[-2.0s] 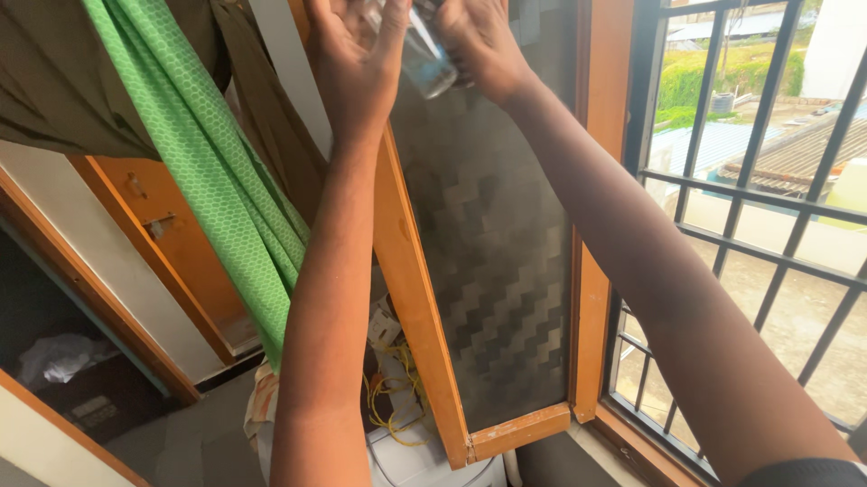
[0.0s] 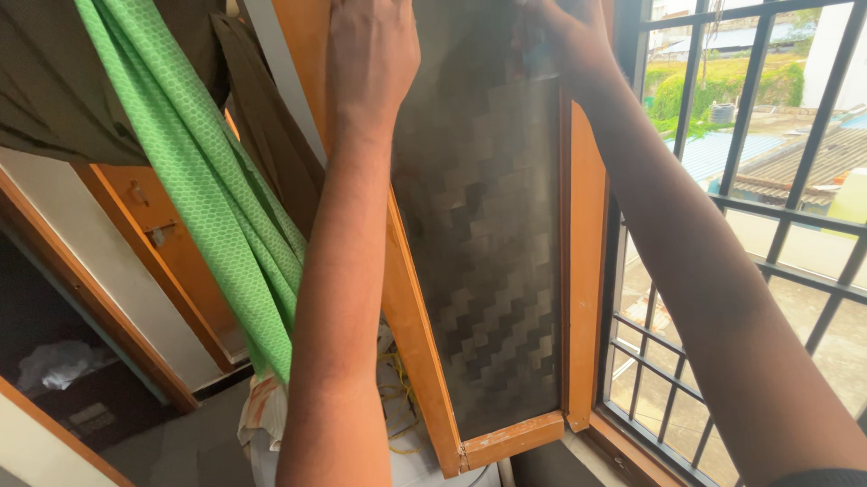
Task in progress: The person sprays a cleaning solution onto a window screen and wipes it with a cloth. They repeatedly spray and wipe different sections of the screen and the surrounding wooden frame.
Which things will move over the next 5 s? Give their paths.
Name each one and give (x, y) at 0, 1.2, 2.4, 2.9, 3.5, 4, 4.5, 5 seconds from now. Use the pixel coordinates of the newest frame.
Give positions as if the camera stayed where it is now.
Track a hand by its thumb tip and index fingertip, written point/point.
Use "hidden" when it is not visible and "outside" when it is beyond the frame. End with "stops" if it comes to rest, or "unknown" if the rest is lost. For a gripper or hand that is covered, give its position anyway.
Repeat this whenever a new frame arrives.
clear spray bottle with blue cap: (536, 43) (568, 93) (564, 111) (542, 157) (550, 190) (550, 190) (526, 138) (489, 127)
small crumpled grey cloth: hidden (463, 87) (516, 56) (425, 113) (451, 194) (495, 185) (498, 61) (513, 64)
left hand: (395, 8)/outside (473, 138)/(487, 93) (512, 110)/(536, 72) (429, 153)/(437, 119) (455, 224)/(464, 197) (497, 210)/(508, 183) (518, 94)/(516, 48) (489, 81)/(483, 58)
right hand: (525, 2)/(525, 9) (557, 103)/(582, 37) (549, 119)/(578, 57) (526, 167)/(547, 110) (535, 194)/(555, 141) (529, 195)/(553, 140) (540, 108)/(527, 89) (512, 106)/(518, 56)

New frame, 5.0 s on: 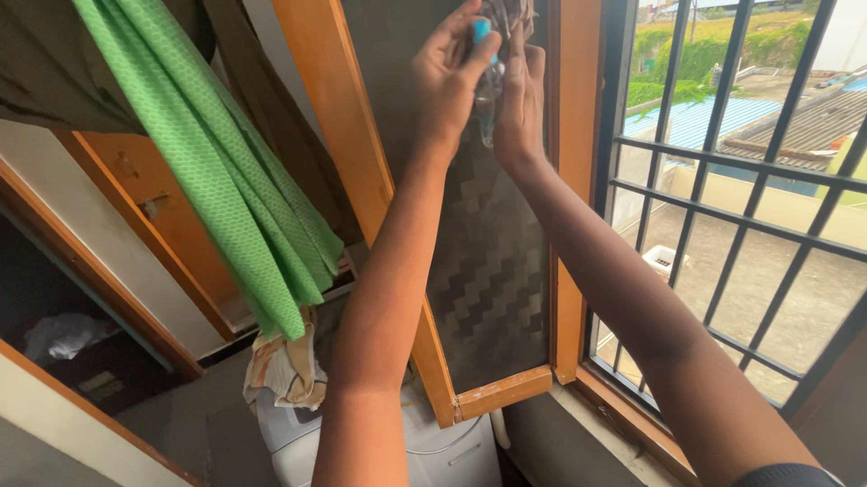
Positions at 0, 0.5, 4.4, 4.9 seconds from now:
clear spray bottle with blue cap: (488, 84) (394, 92) (373, 90) (382, 97)
small crumpled grey cloth: (512, 16) hidden hidden outside
left hand: (488, 36)/(482, 13) (377, 24)/(383, 11) (366, 62)/(339, 22) (371, 62)/(350, 21)
right hand: (511, 59)/(517, 9) (505, 12)/outside unknown

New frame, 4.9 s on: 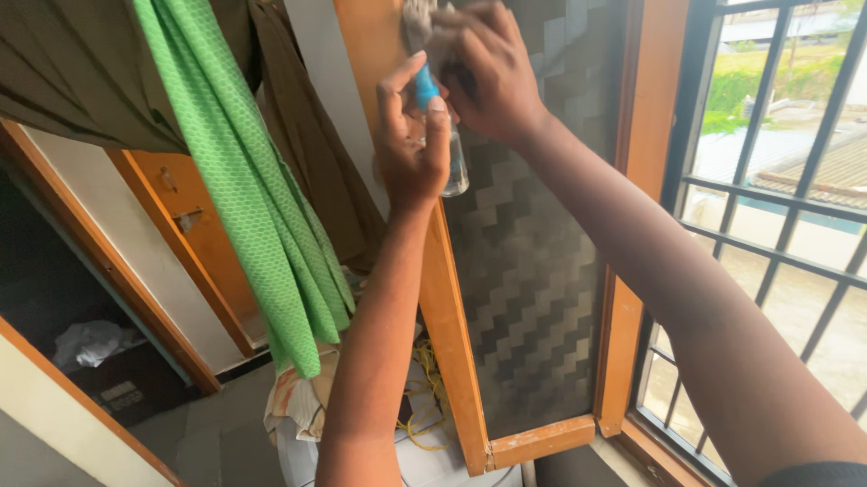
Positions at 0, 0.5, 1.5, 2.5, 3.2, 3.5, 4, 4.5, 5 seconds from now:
clear spray bottle with blue cap: (446, 138) (448, 139) (466, 157) (509, 236) (507, 201) (498, 196) (479, 188) (445, 193) (434, 192)
small crumpled grey cloth: (425, 24) (463, 110) (514, 227) (556, 243) (584, 223) (586, 212) (500, 179) (489, 178) (545, 143)
left hand: (439, 103)/(420, 60) (450, 103)/(431, 63) (490, 153)/(482, 95) (525, 238)/(522, 201) (512, 202)/(503, 167) (490, 175)/(484, 135) (488, 185)/(478, 139) (461, 190)/(425, 142) (451, 190)/(421, 140)

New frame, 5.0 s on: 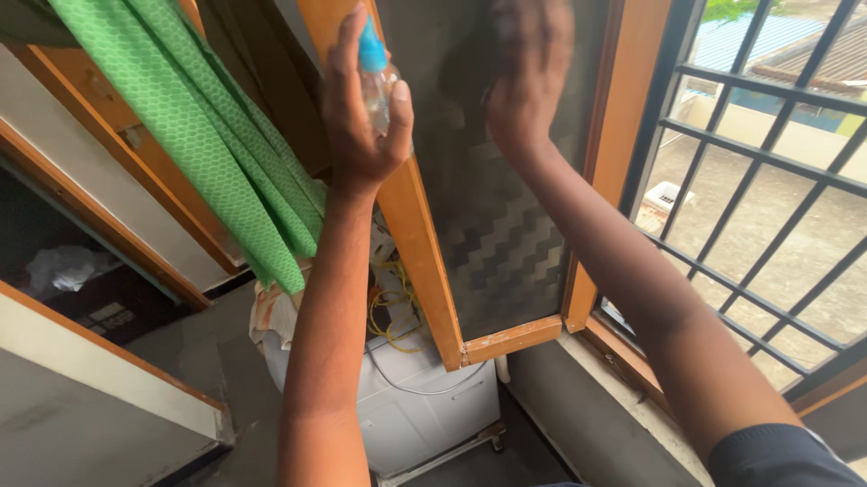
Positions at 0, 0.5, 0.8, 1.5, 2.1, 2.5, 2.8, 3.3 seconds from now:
clear spray bottle with blue cap: (378, 88) (382, 86) (381, 86) (403, 94) (413, 95) (411, 95) (411, 94) (452, 92)
small crumpled grey cloth: (509, 24) (513, 48) (431, 114) (459, 134) (480, 22) (517, 59) (459, 45) (471, 69)
left hand: (398, 84)/(354, 17) (399, 84)/(359, 21) (398, 77)/(353, 20) (417, 80)/(364, 27) (422, 87)/(374, 32) (420, 89)/(370, 32) (416, 84)/(366, 27) (464, 81)/(415, 24)
right hand: (514, 59)/(516, 8) (534, 22)/outside (460, 150)/(425, 135) (499, 163)/(469, 148) (510, 93)/(490, 45) (522, 51)/outside (456, 127)/(466, 44) (446, 150)/(451, 98)

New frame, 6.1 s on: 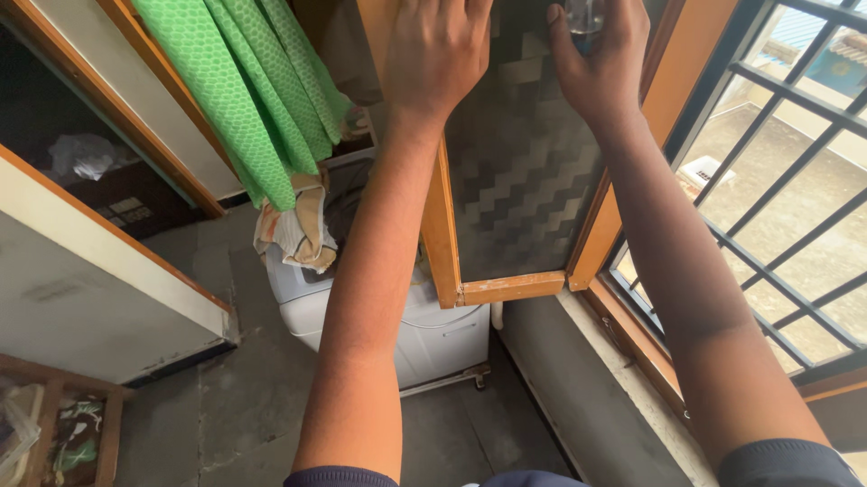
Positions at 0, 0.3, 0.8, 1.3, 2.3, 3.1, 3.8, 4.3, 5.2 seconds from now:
clear spray bottle with blue cap: (584, 20) (572, 43) (552, 101) (562, 182) (575, 86) (561, 80) (602, 158) (604, 159) (601, 205)
small crumpled grey cloth: hidden hidden (498, 64) (469, 99) hidden (527, 44) (555, 67) (552, 79) (532, 185)
right hand: (559, 9)/outside (556, 42)/(581, 4) (539, 110)/(562, 49) (547, 186)/(571, 132) (554, 77)/(582, 49) (547, 66)/(577, 26) (587, 150)/(624, 115) (592, 159)/(625, 111) (588, 200)/(614, 166)

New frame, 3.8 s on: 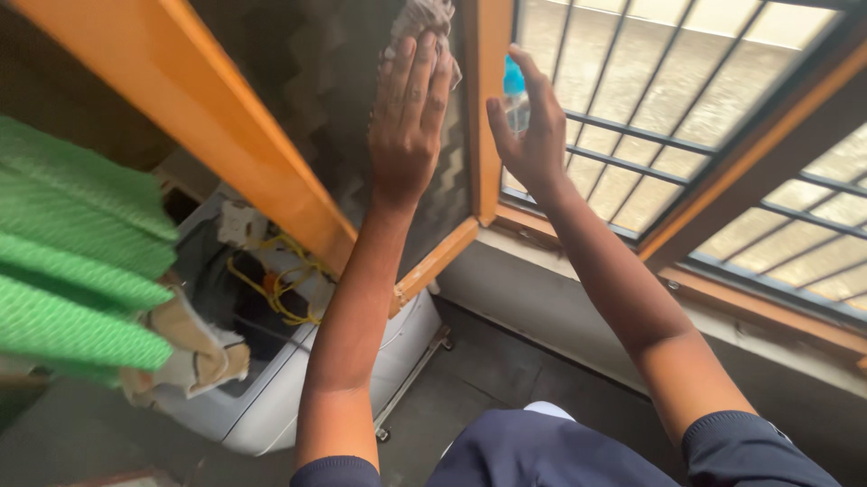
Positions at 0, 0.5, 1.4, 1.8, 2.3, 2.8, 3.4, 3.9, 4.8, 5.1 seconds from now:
clear spray bottle with blue cap: (515, 101) (517, 101) (519, 141) (525, 127) (552, 117) (547, 88) (530, 107) (468, 109) (495, 58) (504, 41)
small crumpled grey cloth: (425, 30) (429, 44) (443, 154) (470, 55) (491, 110) (464, 86) (432, 58) (377, 146) (384, 55) hidden
left hand: (437, 89)/(444, 50) (441, 87)/(453, 49) (450, 190)/(462, 162) (468, 119)/(484, 74) (487, 142)/(503, 105) unknown
right hand: (493, 100)/(517, 49) (502, 106)/(519, 46) (504, 141)/(513, 98) (510, 127)/(525, 83) (531, 112)/(552, 67) (528, 86)/(562, 29) (510, 106)/(540, 50) (446, 110)/(461, 42) unknown

